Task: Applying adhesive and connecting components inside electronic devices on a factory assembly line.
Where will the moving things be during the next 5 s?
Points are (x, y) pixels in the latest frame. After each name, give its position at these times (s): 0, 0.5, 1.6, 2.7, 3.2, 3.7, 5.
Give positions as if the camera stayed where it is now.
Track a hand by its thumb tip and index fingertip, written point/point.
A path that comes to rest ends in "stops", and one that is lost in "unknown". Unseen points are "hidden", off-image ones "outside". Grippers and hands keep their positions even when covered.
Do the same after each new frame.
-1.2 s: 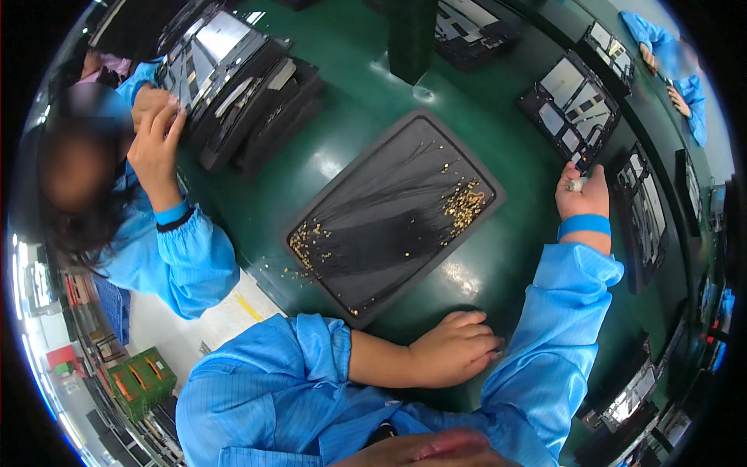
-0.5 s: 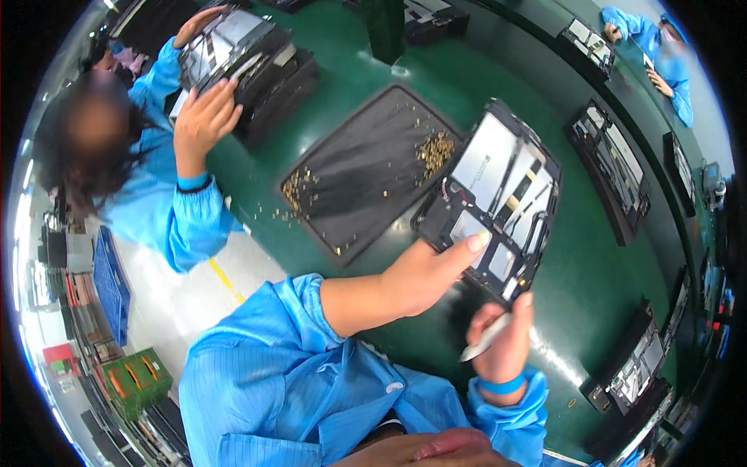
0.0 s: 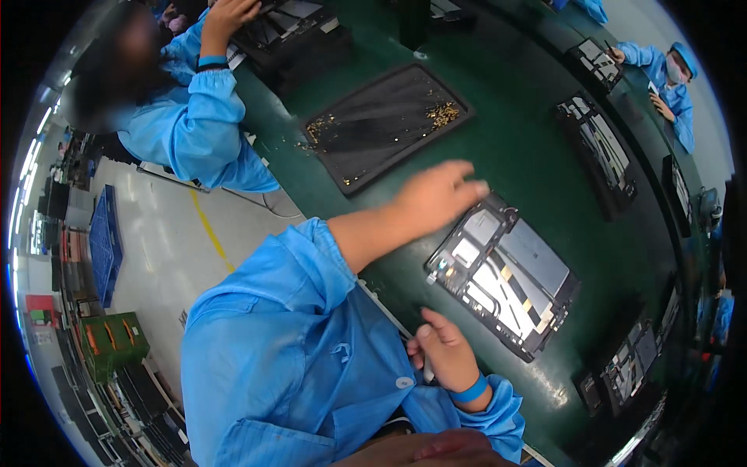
small white glue bottle: (428, 367) (456, 334) (492, 338) (509, 293) (512, 286) (514, 279) (508, 301)
left hand: (476, 188)/(467, 179) (432, 127)/(424, 126) (468, 281)/(483, 276) (467, 276)/(478, 271) (473, 270)/(473, 263) (462, 221)/(458, 232) (464, 280)/(461, 279)
right hand: (422, 331)/(415, 315) (469, 286)/(460, 283) (515, 300)/(503, 295) (529, 292)/(531, 279) (511, 267)/(514, 260) (555, 266)/(540, 256) (516, 264)/(522, 245)

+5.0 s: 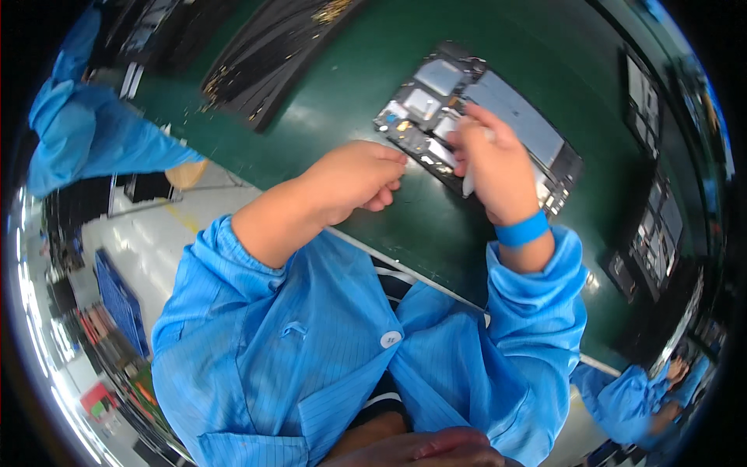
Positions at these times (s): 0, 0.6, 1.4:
small white glue bottle: (470, 177) (533, 252) (570, 310)
left hand: (404, 172)/(405, 172) (377, 136)/(379, 154) (381, 135)/(382, 156)
right hand: (457, 128)/(461, 106) (606, 240)/(606, 238) (606, 278)/(596, 277)

